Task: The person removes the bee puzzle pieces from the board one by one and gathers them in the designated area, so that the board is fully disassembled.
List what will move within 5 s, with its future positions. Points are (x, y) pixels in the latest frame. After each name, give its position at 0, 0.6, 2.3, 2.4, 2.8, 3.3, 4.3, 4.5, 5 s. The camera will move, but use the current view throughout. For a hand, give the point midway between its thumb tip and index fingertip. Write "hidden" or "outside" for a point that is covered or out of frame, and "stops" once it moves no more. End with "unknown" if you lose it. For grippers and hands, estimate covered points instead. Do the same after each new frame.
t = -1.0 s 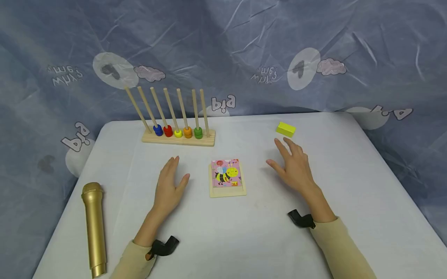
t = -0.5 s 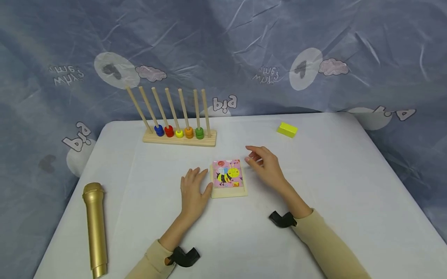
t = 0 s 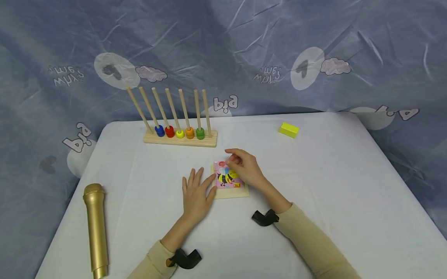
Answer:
pink corner puzzle piece: (219, 166) (219, 166) (217, 166) (217, 166) (218, 163) (240, 156) (260, 159) stops
right hand: (231, 157) (225, 163) (224, 165) (224, 165) (225, 161) (248, 154) (269, 156) (270, 155) (266, 152)

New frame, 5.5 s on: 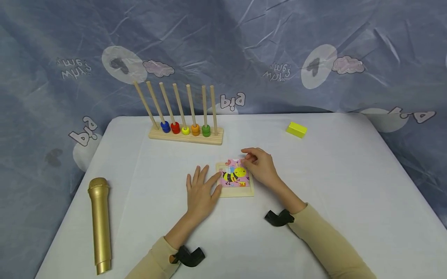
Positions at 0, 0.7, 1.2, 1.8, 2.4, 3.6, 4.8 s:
pink puzzle piece with red heart: (233, 164) (233, 164) (232, 163) (232, 163) (233, 162) (240, 157) (277, 158)
right hand: (247, 156) (239, 160) (239, 162) (239, 164) (239, 163) (249, 154) (288, 155)

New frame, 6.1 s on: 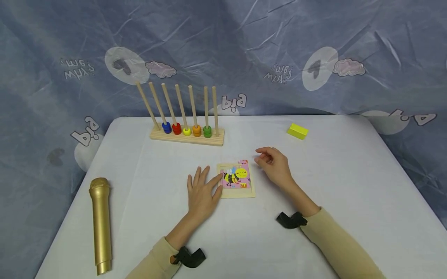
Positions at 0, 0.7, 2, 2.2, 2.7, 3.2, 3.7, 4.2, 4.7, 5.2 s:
pink corner puzzle piece with yellow tab: (244, 164) (244, 164) (245, 164) (244, 163) (245, 163) (252, 162) (287, 158) (290, 161) stops
right hand: (262, 156) (251, 161) (249, 165) (249, 165) (251, 161) (259, 159) (293, 154) (299, 156) (299, 158) (283, 157)

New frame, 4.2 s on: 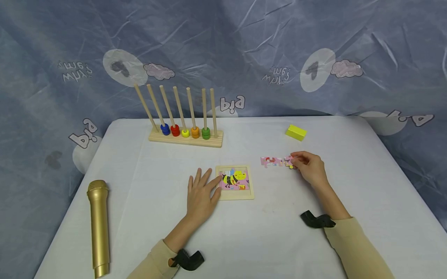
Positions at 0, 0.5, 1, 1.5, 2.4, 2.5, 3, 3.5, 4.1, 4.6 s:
puzzle piece with bee tail: (225, 177) (225, 177) (225, 177) (225, 177) (225, 177) (224, 176) (225, 176) (226, 175) (227, 173) (243, 171)
right hand: (297, 157) (298, 159) (281, 158) (242, 165) (229, 171) (228, 172) (230, 174) (230, 175) (232, 170) (249, 166)

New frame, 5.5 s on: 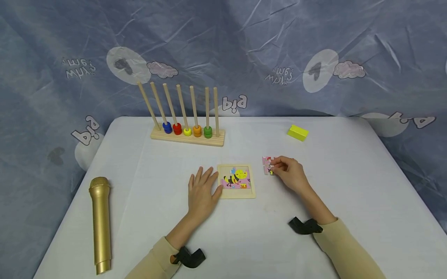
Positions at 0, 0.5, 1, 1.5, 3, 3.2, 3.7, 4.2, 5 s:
puzzle piece with bee wings and stripes: (235, 174) (235, 174) (235, 174) (235, 174) (235, 174) (236, 174) (236, 174) (235, 173) (257, 167)
right hand: (278, 167) (277, 169) (277, 169) (274, 164) (240, 176) (240, 176) (241, 175) (240, 171) (265, 165)

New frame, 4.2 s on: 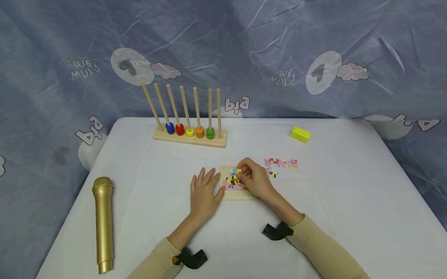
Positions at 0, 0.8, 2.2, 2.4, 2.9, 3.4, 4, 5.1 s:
puzzle piece with bee wings and stripes: (237, 174) (259, 169) (282, 172) stops
right hand: (243, 172) (267, 167) (290, 171) (290, 171) (291, 173) (289, 168) (251, 171) (248, 176)

